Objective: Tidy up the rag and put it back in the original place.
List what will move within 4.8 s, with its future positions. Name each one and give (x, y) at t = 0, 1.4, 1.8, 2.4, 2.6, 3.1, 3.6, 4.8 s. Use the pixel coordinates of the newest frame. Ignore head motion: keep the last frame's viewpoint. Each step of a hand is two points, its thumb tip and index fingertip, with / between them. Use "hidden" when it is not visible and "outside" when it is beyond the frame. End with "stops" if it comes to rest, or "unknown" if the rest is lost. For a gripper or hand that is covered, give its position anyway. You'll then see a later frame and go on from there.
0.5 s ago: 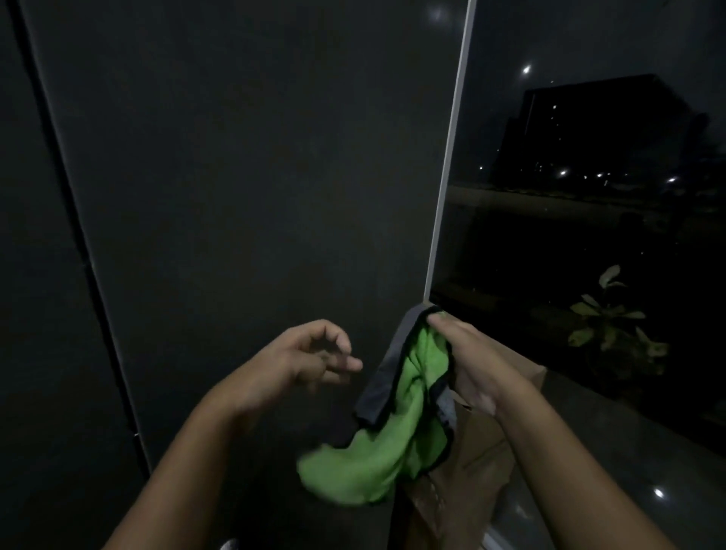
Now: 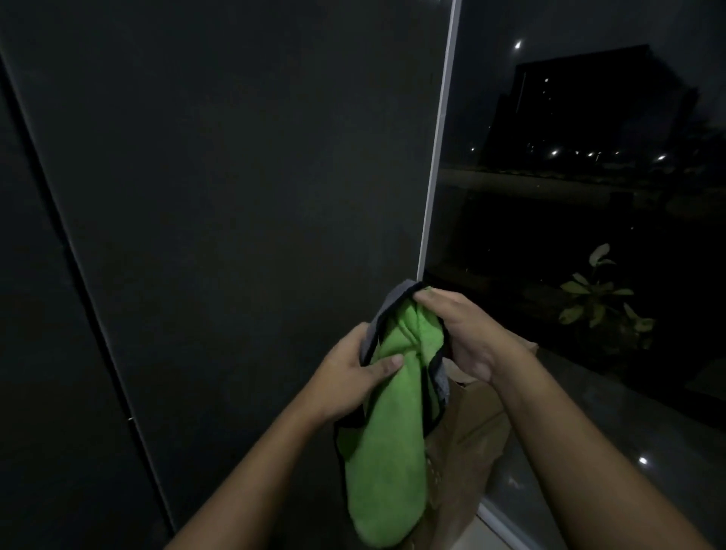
green and grey rag with black trim: (394, 408) (383, 413) (404, 420) (446, 406) (451, 410) (441, 433) (442, 416) (474, 316)
left hand: (403, 358)/(395, 338) (340, 446)/(360, 352) (350, 403)/(340, 353) (383, 387)/(400, 364) (387, 367)/(389, 365) (410, 374)/(402, 383) (388, 359)/(385, 378) (469, 291)/(465, 285)
right hand: (410, 292)/(394, 301) (450, 387)/(439, 346) (464, 381)/(454, 364) (512, 382)/(509, 374) (513, 380)/(519, 395) (470, 397)/(479, 412) (507, 388)/(523, 411) (480, 317)/(462, 313)

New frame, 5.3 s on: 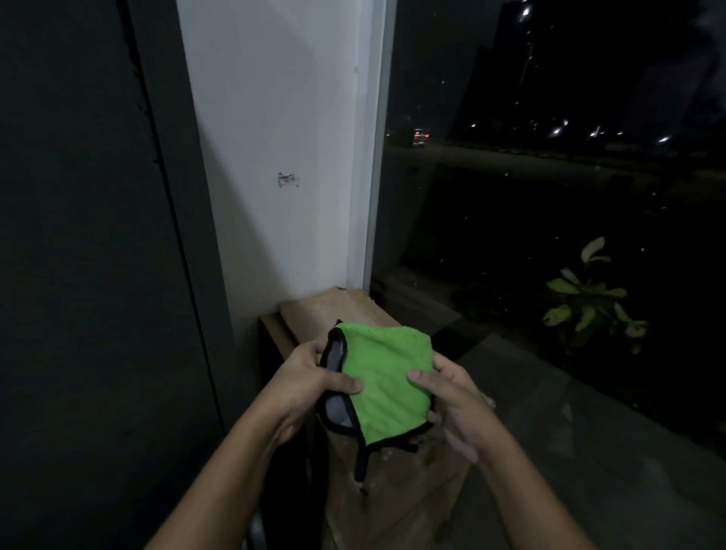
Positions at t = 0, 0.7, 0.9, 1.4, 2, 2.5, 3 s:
green and grey rag with black trim: (381, 383) (363, 421) (353, 447) (361, 404) (373, 396) (378, 397) (360, 401)
left hand: (365, 394)/(354, 357) (350, 423)/(333, 370) (337, 443)/(339, 410) (341, 399)/(346, 383) (352, 404)/(358, 395) (360, 407)/(358, 399) (342, 405)/(327, 386)
right hand: (406, 373)/(398, 352) (397, 410)/(396, 395) (371, 451)/(376, 400) (373, 416)/(373, 389) (396, 403)/(387, 400) (362, 369)/(363, 356) (361, 378)/(363, 385)

